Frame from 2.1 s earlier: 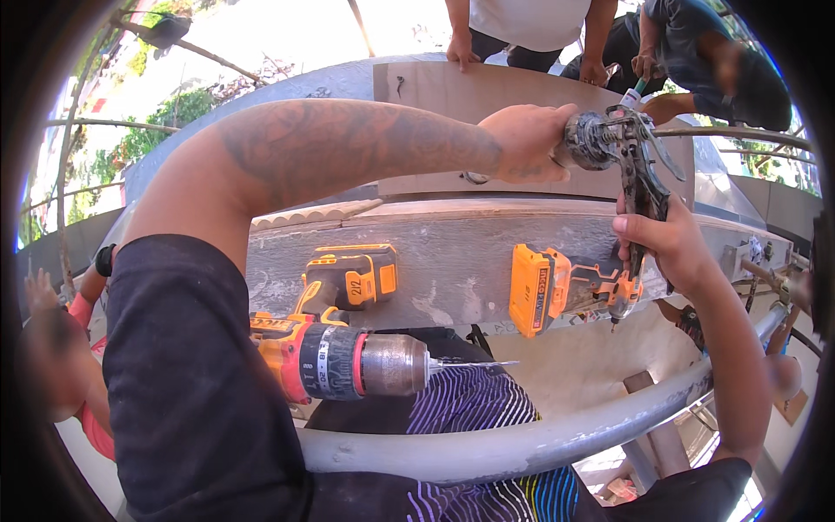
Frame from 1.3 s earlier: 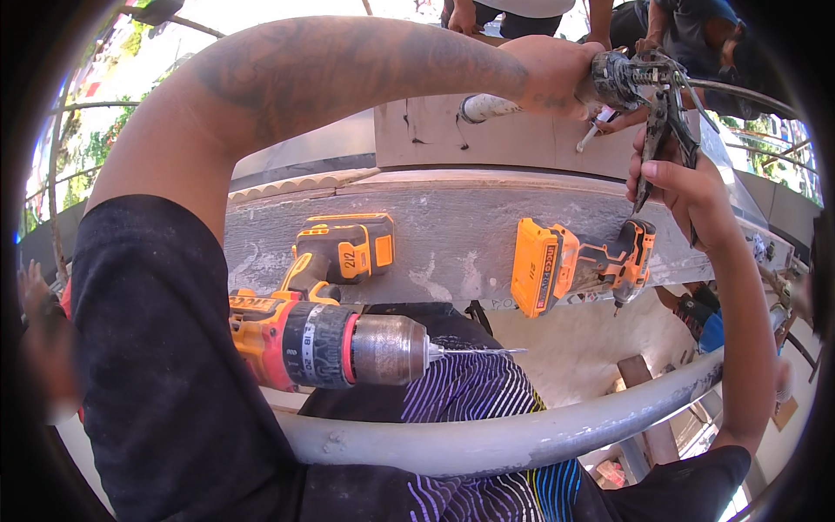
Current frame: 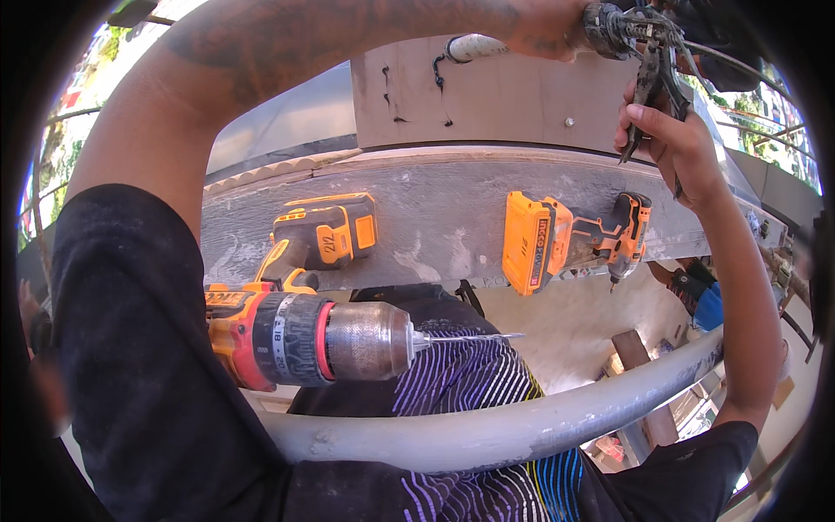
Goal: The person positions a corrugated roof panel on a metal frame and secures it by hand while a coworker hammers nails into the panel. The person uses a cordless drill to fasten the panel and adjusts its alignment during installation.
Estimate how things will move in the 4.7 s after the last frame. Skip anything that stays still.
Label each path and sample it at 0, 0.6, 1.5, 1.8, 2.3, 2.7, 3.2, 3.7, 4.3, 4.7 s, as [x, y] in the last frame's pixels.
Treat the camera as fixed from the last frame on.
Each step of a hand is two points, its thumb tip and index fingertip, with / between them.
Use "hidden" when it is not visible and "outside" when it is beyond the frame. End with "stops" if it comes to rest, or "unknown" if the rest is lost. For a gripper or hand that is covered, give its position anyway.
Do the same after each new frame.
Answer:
metal caulking gun: [587, 30] [609, 28] [650, 55] [658, 66] [668, 84] [647, 80] [453, 24] [386, 10] outside [500, 10]
left hand: [563, 38]/[584, 18] [563, 43]/[583, 23] [561, 46]/[583, 27] [561, 47]/[583, 28] [564, 47]/[587, 28] [551, 39]/[575, 18] [510, 10]/outside [487, 6]/outside [486, 13]/outside [490, 31]/outside
right hand: [632, 108]/[622, 95] [639, 92]/[640, 102] [676, 100]/[666, 94] [678, 106]/[677, 119] [694, 138]/[707, 167] [684, 138]/[707, 180] [607, 35]/[623, 50] outside/[558, 9] [560, 38]/[589, 67] [569, 56]/[602, 90]

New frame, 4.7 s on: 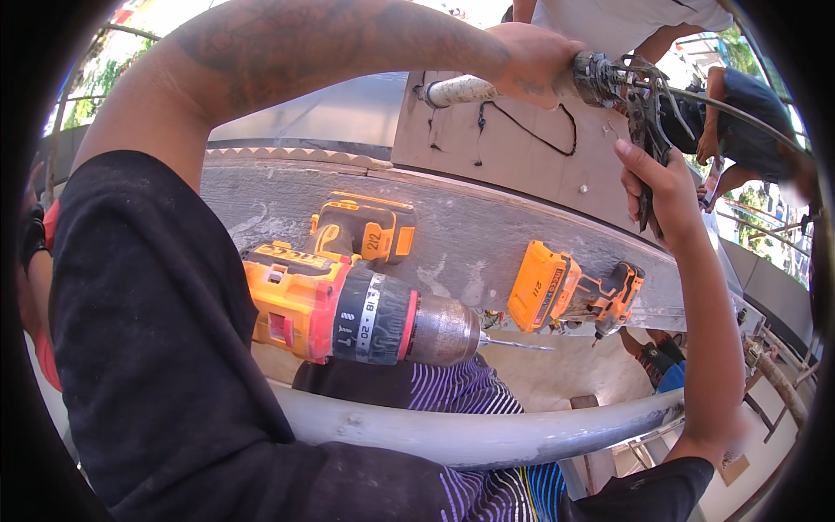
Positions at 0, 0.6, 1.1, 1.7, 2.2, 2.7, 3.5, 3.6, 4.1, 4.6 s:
metal caulking gun: [569, 81] [576, 120] [585, 147] [636, 176] [679, 196] [706, 210] [676, 206] [676, 212] [683, 177] [696, 199]
left hand: [551, 94]/[576, 70] [555, 147]/[585, 109] [568, 169]/[587, 133] [616, 193]/[629, 162] [661, 218]/[684, 183] [692, 225]/[712, 199] [686, 210]/[711, 211] [690, 227]/[713, 220] [704, 194]/[722, 179] [713, 212]/[723, 197]
right hand: [616, 140]/[632, 172] [624, 185]/[636, 208] [637, 204]/[646, 225] [675, 236]/[681, 257] [709, 254]/[709, 270] [730, 263]/[719, 261] [733, 253]/[720, 264] [734, 260]/[719, 270] [740, 236]/[730, 249] [742, 248]/[735, 269]

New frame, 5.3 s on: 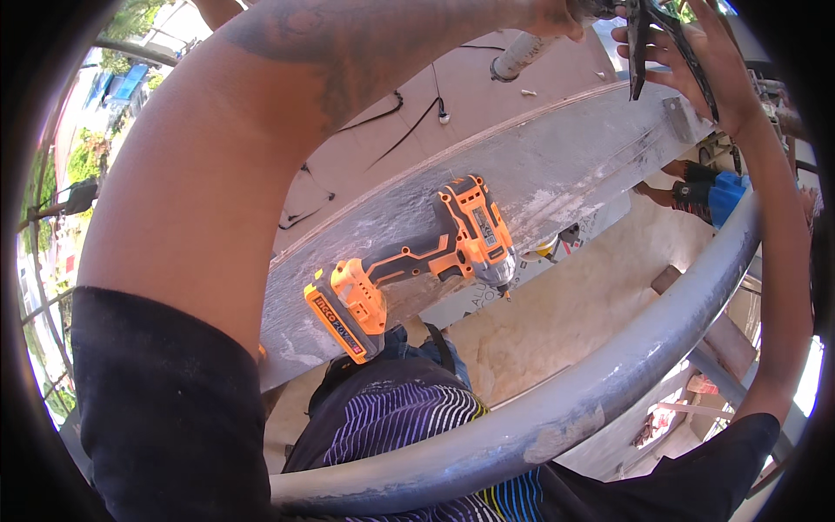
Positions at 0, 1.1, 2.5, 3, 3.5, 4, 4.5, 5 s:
metal caulking gun: [541, 39] [554, 7] [514, 19] [514, 4] outside [659, 1] outside outside
left hand: [572, 31]/[567, 5] [548, 29]/[564, 5] [515, 54]/[512, 5] [512, 34]/[516, 1] [600, 13]/outside [670, 40]/[692, 34] [574, 20]/[607, 12] [379, 10]/outside

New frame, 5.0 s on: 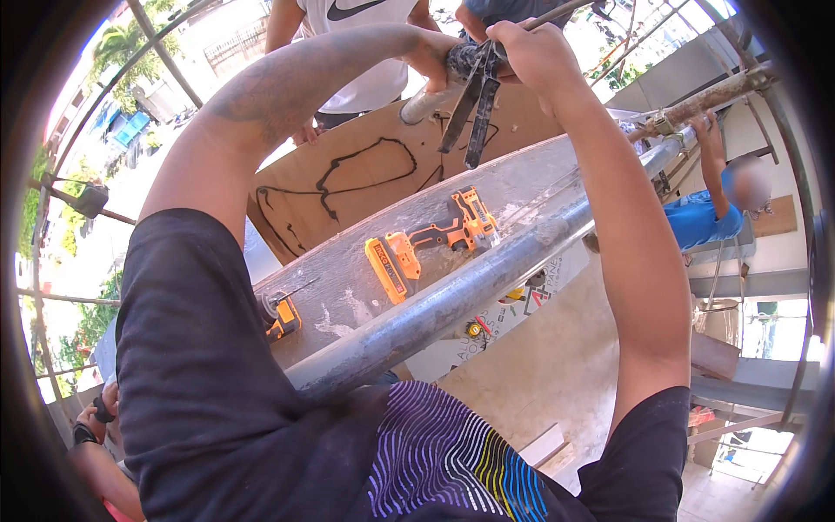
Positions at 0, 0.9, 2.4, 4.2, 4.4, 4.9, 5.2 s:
metal caulking gun: [454, 72] [705, 359] [492, 405] [448, 326] stops
left hand: [429, 92]/[461, 81] [680, 365]/[707, 341] [499, 434]/[504, 431] [456, 348]/[460, 334] [431, 397]/[431, 382] [461, 376]/[457, 352] [342, 365]/[313, 353]
right hand: [492, 28]/[494, 45] [715, 442]/[722, 414] [534, 473]/[520, 472] [510, 484]/[508, 484] [510, 467]/[507, 465] [536, 391]/[535, 387] [530, 340]/[528, 327]

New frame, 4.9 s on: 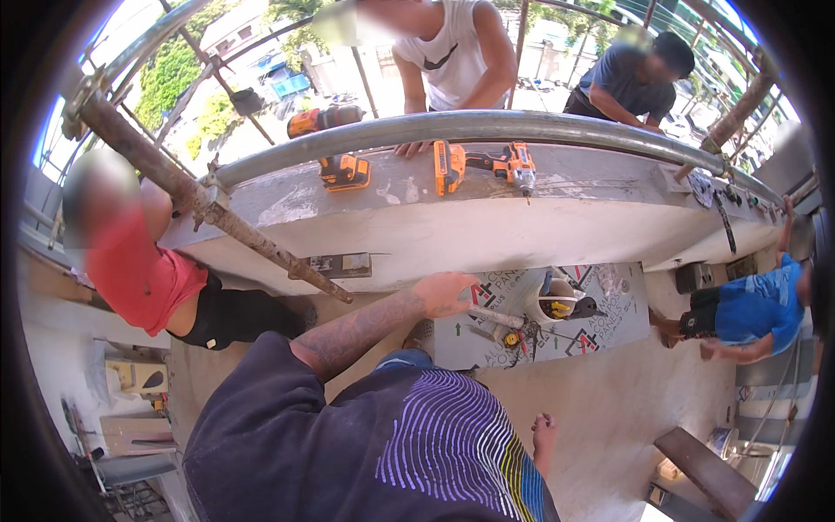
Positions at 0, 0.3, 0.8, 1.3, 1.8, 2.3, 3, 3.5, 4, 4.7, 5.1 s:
large orange cordless drill with red collar: [333, 147] [333, 147] [318, 153] [259, 164] stops
large panel with brown backing and scalloped edge: hidden hidden hidden [453, 149] [443, 156] [433, 155] [425, 155] [411, 157] [421, 155] stops
left hand: [466, 307]/[473, 287] [374, 223]/[360, 209] [335, 170]/[325, 161] [272, 176]/[257, 173] [277, 208]/[260, 204] [354, 154]/[353, 146] [362, 164]/[358, 164] [360, 165]/[347, 141] [362, 161]/[359, 157] [361, 156]/[361, 162] [359, 154]/[363, 158]
right hand: [539, 415]/[540, 414] [550, 328]/[553, 320] [417, 197]/[418, 185] [364, 151]/[368, 147] [370, 158]/[381, 163] [368, 161]/[375, 164] [389, 162]/[404, 167] stops

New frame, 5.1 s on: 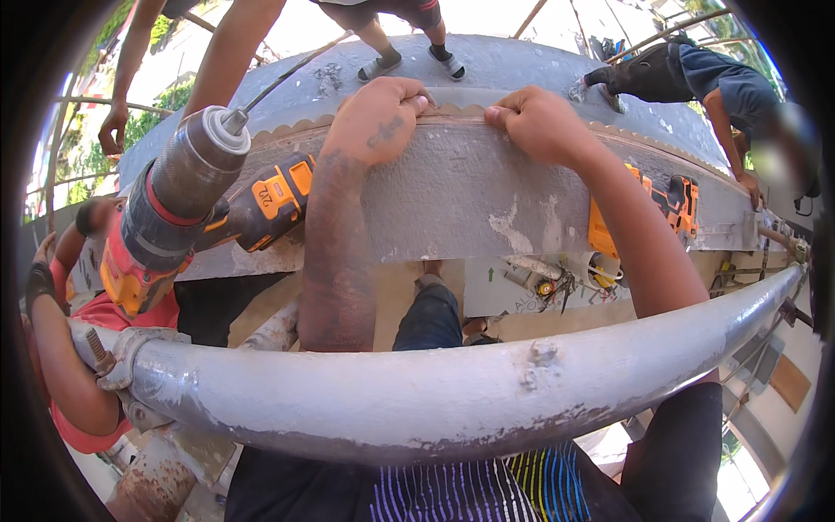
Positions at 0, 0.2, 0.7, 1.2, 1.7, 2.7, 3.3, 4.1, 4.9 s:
large panel with brown backing and scalloped edge: [522, 99] [522, 100] [525, 100] [516, 97] [507, 97] [513, 95] [535, 99] [547, 107] [551, 112]
left hand: [422, 99]/[421, 98] [420, 97]/[423, 89] [426, 105]/[424, 104] [426, 102]/[428, 101] [427, 106]/[428, 107] [444, 107]/[438, 108] [439, 106]/[436, 108] [405, 92]/[403, 88] [406, 113]/[416, 106]

